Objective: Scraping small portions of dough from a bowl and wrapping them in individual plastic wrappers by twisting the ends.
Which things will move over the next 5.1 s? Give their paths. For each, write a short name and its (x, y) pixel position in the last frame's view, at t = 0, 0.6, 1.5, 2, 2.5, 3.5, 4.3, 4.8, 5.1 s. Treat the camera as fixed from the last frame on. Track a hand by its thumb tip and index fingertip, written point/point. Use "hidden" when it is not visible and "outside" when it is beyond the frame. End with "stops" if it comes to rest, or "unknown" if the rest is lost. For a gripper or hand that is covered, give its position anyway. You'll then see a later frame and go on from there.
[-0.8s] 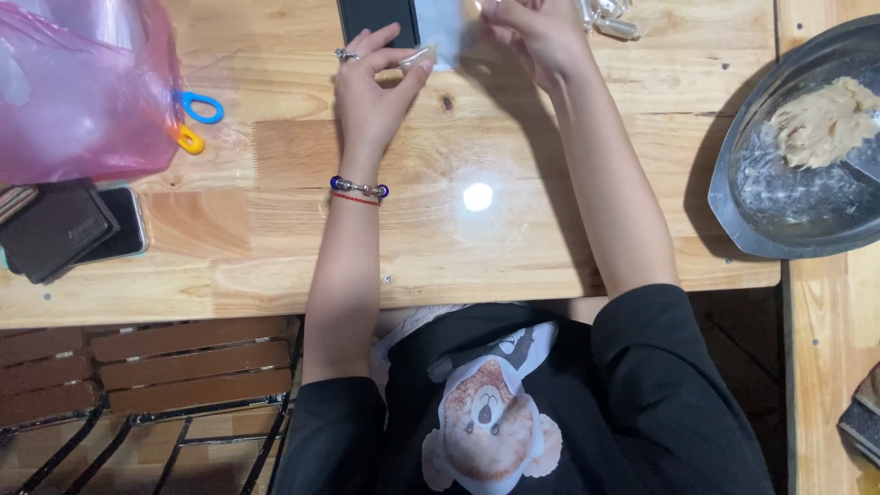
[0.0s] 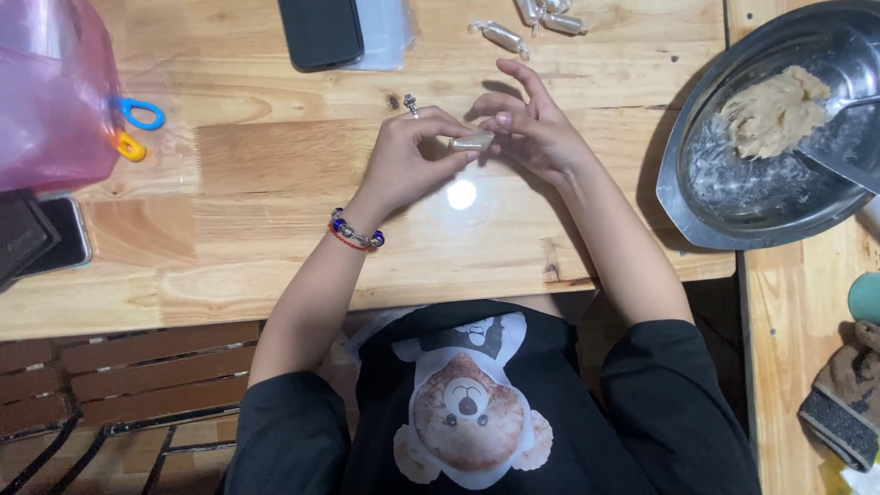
small plastic-rolled dough piece: (472, 142) (474, 150) (468, 169) (459, 132) (463, 139) (467, 137) (469, 140) (478, 141) (477, 141)
clear plastic wrapper sheet: (484, 132) (478, 142) (477, 179) (467, 156) (465, 164) (467, 167) (473, 168) stops
left hand: (475, 154)/(476, 136) (480, 162)/(481, 148) (468, 192)/(475, 173) (466, 151)/(464, 128) (470, 160)/(468, 135) (484, 155)/(474, 134) (481, 151)/(478, 130) (480, 154)/(480, 142) (478, 156)/(479, 148)
right hand: (495, 119)/(498, 65) (500, 122)/(492, 118) (481, 162)/(479, 147) (492, 119)/(472, 116) (474, 145)/(471, 125) (483, 142)/(481, 120) (487, 142)/(485, 125) (488, 142)/(490, 128) (485, 151)/(490, 142)

